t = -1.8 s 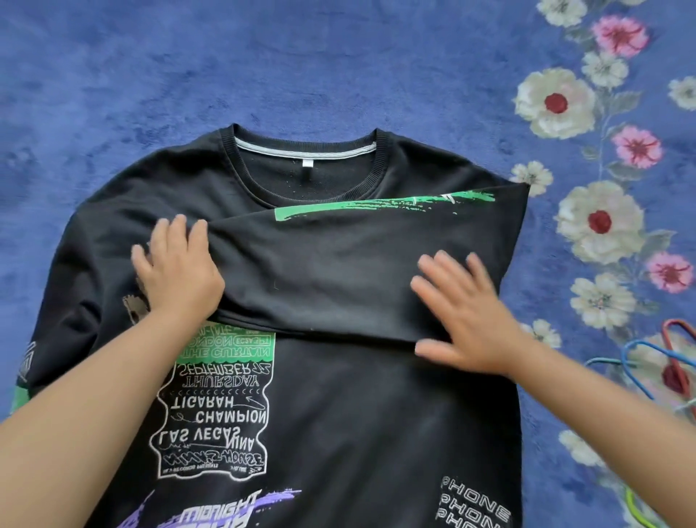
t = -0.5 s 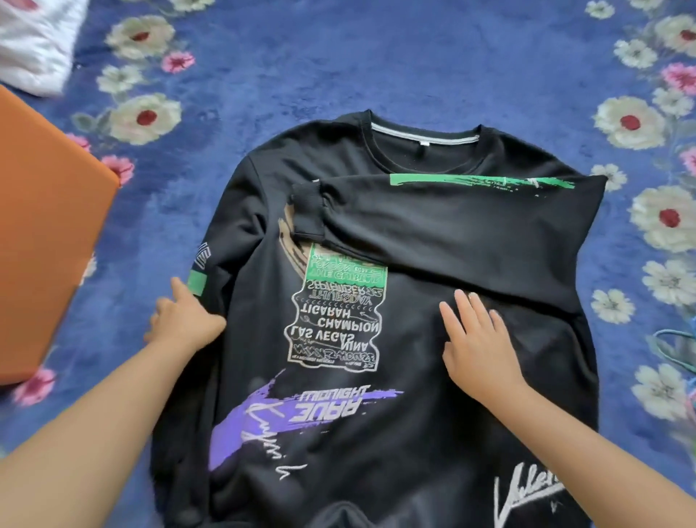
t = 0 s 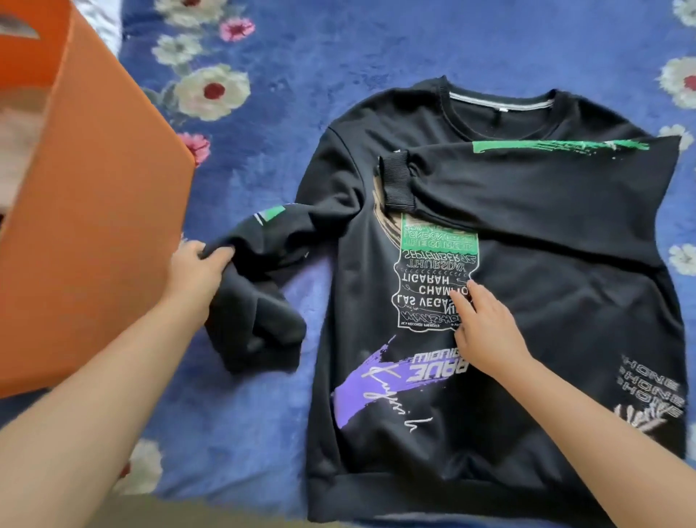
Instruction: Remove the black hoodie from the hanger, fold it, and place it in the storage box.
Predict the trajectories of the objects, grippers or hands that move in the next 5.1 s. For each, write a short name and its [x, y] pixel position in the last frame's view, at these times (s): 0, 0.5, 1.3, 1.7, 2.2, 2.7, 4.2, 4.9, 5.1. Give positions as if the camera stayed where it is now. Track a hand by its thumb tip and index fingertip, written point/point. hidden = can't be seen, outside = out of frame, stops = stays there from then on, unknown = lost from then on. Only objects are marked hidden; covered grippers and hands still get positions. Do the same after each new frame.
black printed sweatshirt: [489, 299] [485, 297] [500, 273] [506, 264] [497, 262] [497, 248] [481, 231] [442, 227] [451, 226]
left hand: [231, 249]/[228, 258] [218, 269]/[203, 251] [401, 217]/[408, 193] [416, 150]/[403, 164] [416, 138]/[409, 118] [340, 121]/[346, 132] [343, 245]/[341, 238] [348, 235]/[318, 251] [357, 231]/[329, 248]
right hand: [475, 357]/[464, 314] [457, 315]/[447, 277] [592, 249]/[604, 236] [592, 322]/[567, 281] [633, 194]/[648, 197] [620, 225]/[613, 214] [387, 138]/[391, 127] [319, 113]/[328, 111] [330, 98]/[324, 91]

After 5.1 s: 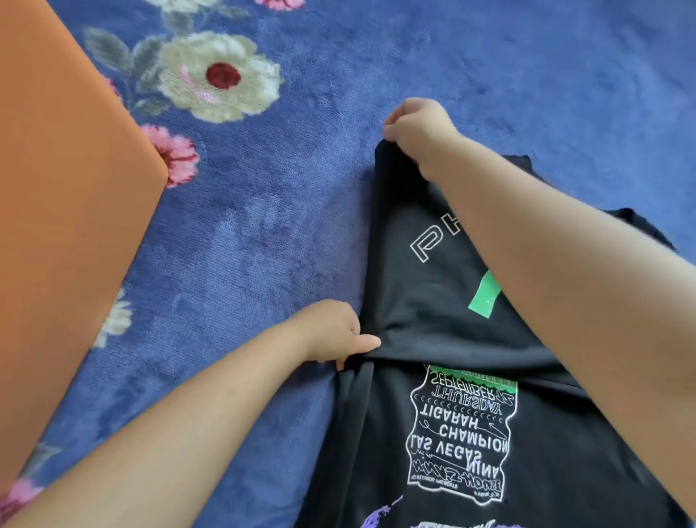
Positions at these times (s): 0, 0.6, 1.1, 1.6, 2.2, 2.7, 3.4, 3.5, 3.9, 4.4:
black printed sweatshirt: [522, 392] [539, 414] [514, 416] [529, 451] [540, 455] outside outside outside [617, 497] [533, 429]
left hand: [380, 332]/[342, 353] [328, 314]/[321, 333] [324, 326]/[323, 323] outside/[393, 516] outside outside [433, 485]/[439, 473] [437, 437]/[445, 442] [458, 250]/[471, 248] [419, 212]/[416, 187]
right hand: [385, 138]/[385, 131] [490, 237]/[473, 231] [561, 427]/[541, 401] outside outside outside outside outside outside outside

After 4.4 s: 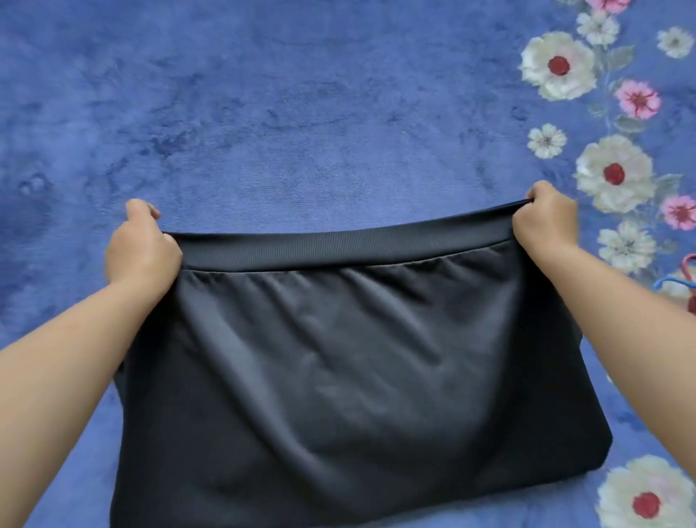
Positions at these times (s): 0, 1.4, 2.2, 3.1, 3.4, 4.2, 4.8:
black printed sweatshirt: [353, 376] [363, 364] [351, 359] [469, 389] [492, 406] [234, 408] [236, 382]
left hand: [148, 237]/[145, 213] [321, 438]/[284, 396] [339, 463]/[324, 402] [523, 271]/[525, 262] [509, 259]/[518, 260] [135, 319]/[167, 297] [106, 422]/[185, 408]
right hand: [542, 210]/[532, 202] [591, 383]/[600, 422] [571, 444]/[576, 462] [593, 464]/[565, 457] [643, 511]/[646, 507] outside [271, 525]/[242, 490]

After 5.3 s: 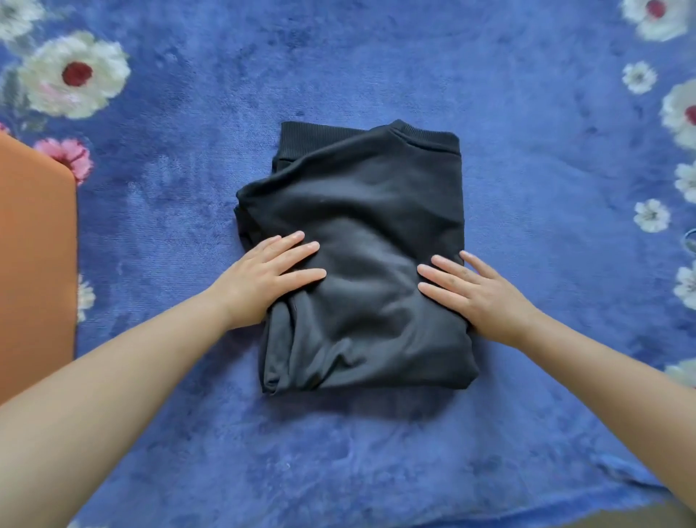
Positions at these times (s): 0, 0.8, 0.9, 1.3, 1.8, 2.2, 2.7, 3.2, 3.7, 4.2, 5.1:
black printed sweatshirt: [364, 261] [367, 268] [371, 267] [375, 266] [374, 259] [366, 261] [366, 267] [373, 290] [289, 240] hidden outside
left hand: [264, 301]/[319, 270] [288, 278]/[286, 259] [293, 264]/[278, 240] [295, 244]/[277, 248] [323, 245]/[318, 204] [357, 257]/[330, 205] [306, 246]/[236, 240] [320, 330]/[313, 304] [200, 301]/[197, 241] unknown
right hand: [470, 303]/[417, 280] [465, 257]/[463, 250] [463, 248]/[480, 217] [439, 193]/[455, 197] [426, 218]/[419, 202] [393, 236]/[395, 202] [438, 229]/[473, 216] [440, 270]/[433, 278] [407, 212]/[390, 218] outside outside

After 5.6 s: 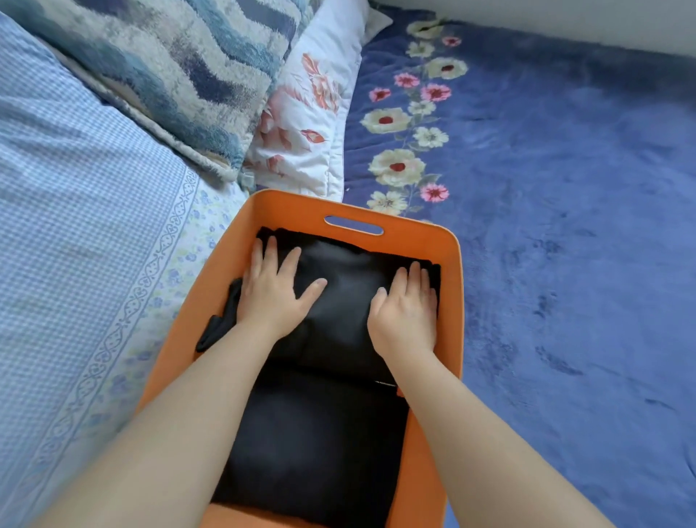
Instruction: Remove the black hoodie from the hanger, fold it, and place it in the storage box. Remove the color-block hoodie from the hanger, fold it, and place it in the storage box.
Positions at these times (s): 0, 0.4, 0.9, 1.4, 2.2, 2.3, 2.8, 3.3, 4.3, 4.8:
black printed sweatshirt: [337, 305] [333, 305] [339, 313] [462, 450] hidden hidden hidden hidden hidden hidden
left hand: [318, 276]/[294, 241] [324, 283]/[293, 250] [309, 293]/[291, 260] [660, 200]/[599, 154] unknown
right hand: [384, 286]/[404, 262] [380, 289]/[397, 272] [382, 295]/[396, 276] outside unknown

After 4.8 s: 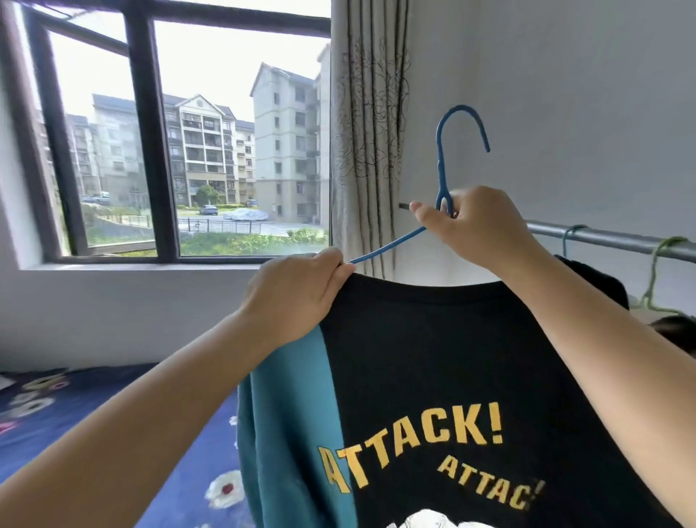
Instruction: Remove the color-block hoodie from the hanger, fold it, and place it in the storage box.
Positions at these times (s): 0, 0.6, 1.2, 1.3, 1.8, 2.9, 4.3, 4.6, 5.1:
black and teal color-block sweatshirt: [408, 419] [235, 435] [277, 428] [279, 436] [188, 442] outside [317, 360] [297, 410] [177, 455]
dark blue wire hanger: [446, 226] [261, 269] [328, 277] [330, 292] [365, 261] hidden hidden hidden hidden
left hand: [361, 258]/[329, 273] [176, 265]/[162, 275] [119, 254]/[85, 293] [129, 254]/[111, 294] [100, 237]/[120, 265] [219, 422]/[221, 441] [227, 358]/[236, 337] [178, 288]/[166, 272] [25, 333]/[20, 315]
right hand: [412, 199]/[453, 229] [223, 266]/[248, 256] [325, 269]/[338, 284] [334, 282]/[339, 303] [364, 274]/[353, 270] outside/[245, 487] [299, 179]/[281, 179] [296, 315]/[295, 306] [179, 338]/[191, 330]

